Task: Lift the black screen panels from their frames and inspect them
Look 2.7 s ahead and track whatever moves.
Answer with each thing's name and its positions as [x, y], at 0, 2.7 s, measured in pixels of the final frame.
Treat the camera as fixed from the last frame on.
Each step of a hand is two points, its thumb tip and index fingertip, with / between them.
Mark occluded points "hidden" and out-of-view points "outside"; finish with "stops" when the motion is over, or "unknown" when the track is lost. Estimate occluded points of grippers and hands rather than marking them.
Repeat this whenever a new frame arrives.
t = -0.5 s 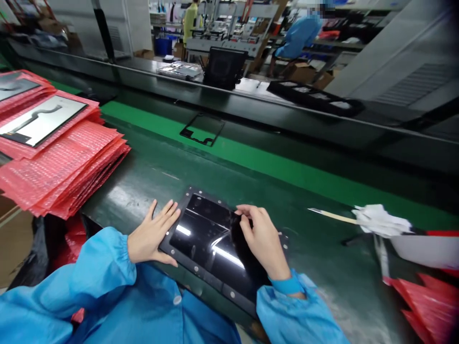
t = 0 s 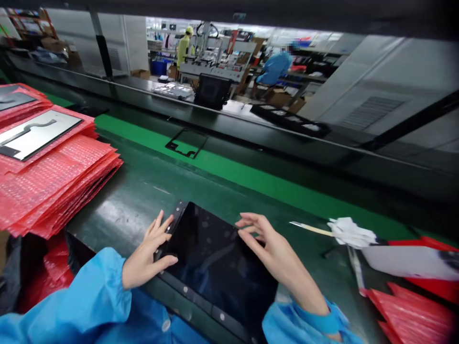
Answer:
black screen panel: [219, 266] [193, 146]

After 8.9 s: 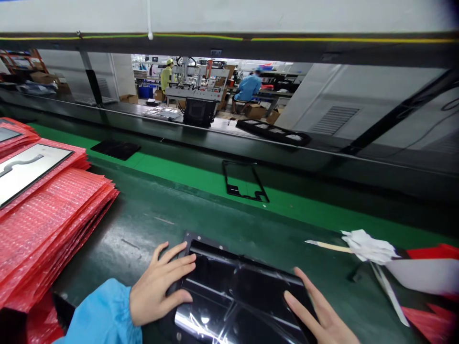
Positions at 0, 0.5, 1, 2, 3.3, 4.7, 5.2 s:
black screen panel: [240, 301] [246, 316] [246, 318] [233, 294] [236, 312] [227, 316] [225, 308]
left hand: [187, 293]/[196, 263] [180, 277]/[195, 259] [185, 320]/[198, 266] [190, 267]/[199, 241] [175, 301]/[193, 267] unknown

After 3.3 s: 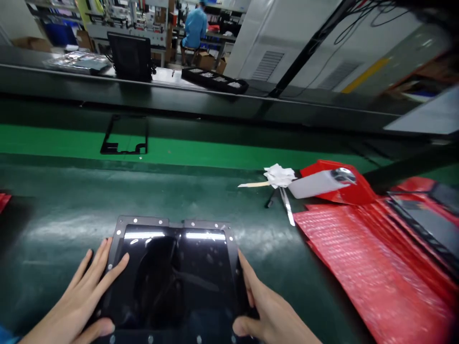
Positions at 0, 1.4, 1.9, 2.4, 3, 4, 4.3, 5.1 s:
black screen panel: [174, 279] [170, 283] [168, 276] [167, 276] [168, 280] [168, 296] [164, 285] [166, 281]
thin black plastic frame: [126, 135] [126, 135] [126, 135] [126, 135] [126, 135] [126, 135] [126, 135] [33, 123]
right hand: [246, 319]/[238, 248] [241, 316]/[242, 255] [241, 328]/[241, 248] [235, 317]/[241, 250] [236, 326]/[239, 248] [188, 251]/[175, 228] [182, 239]/[170, 229] [189, 228]/[180, 216]

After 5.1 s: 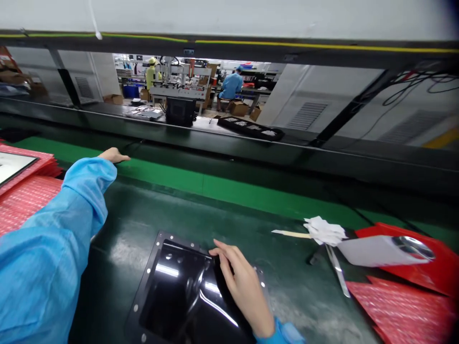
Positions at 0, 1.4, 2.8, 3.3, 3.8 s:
black screen panel: [197, 298] [230, 298] [243, 304] [235, 242] [236, 245]
thin black plastic frame: [123, 151] [114, 229] stops
left hand: [133, 157]/[126, 159] [151, 273]/[164, 264] [165, 264]/[165, 270] [194, 290]/[210, 296] [205, 305]/[209, 284]
right hand: [223, 255]/[214, 242] [265, 275]/[257, 271] [280, 280]/[268, 272] [268, 252]/[255, 243] [265, 254]/[256, 248]

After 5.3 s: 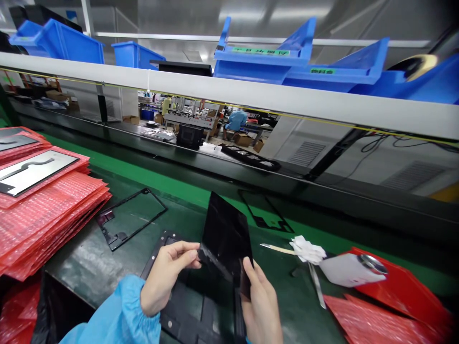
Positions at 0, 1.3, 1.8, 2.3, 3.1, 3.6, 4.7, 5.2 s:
black screen panel: [227, 241] [220, 240] [213, 239] [214, 239] [230, 236] [226, 238] [215, 240] [219, 239]
left hand: [199, 250]/[202, 246] [212, 270]/[211, 264] [216, 266]/[214, 260] [210, 263]/[207, 256] [190, 258]/[182, 263] [193, 252]/[197, 249] [191, 242]/[191, 234] [188, 239]/[187, 230]
right hand: [242, 256]/[243, 255] [232, 252]/[231, 250] [227, 253]/[228, 265] unknown

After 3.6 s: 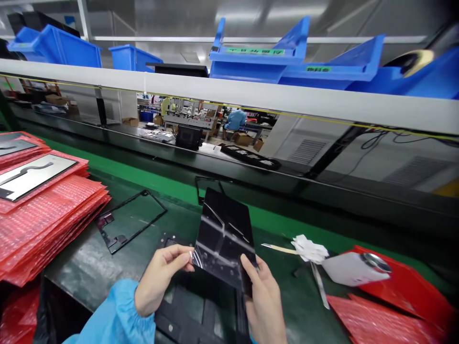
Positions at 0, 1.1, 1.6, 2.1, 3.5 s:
black screen panel: [225, 239] [214, 242] [218, 240] stops
left hand: [191, 254]/[196, 251] [189, 244]/[189, 236] [187, 241]/[186, 232] [182, 238]/[190, 229] [200, 251]/[198, 230]
right hand: [242, 252]/[245, 249] [233, 255]/[240, 259] [237, 253]/[243, 255] [238, 252]/[242, 250] [237, 252]/[239, 248]

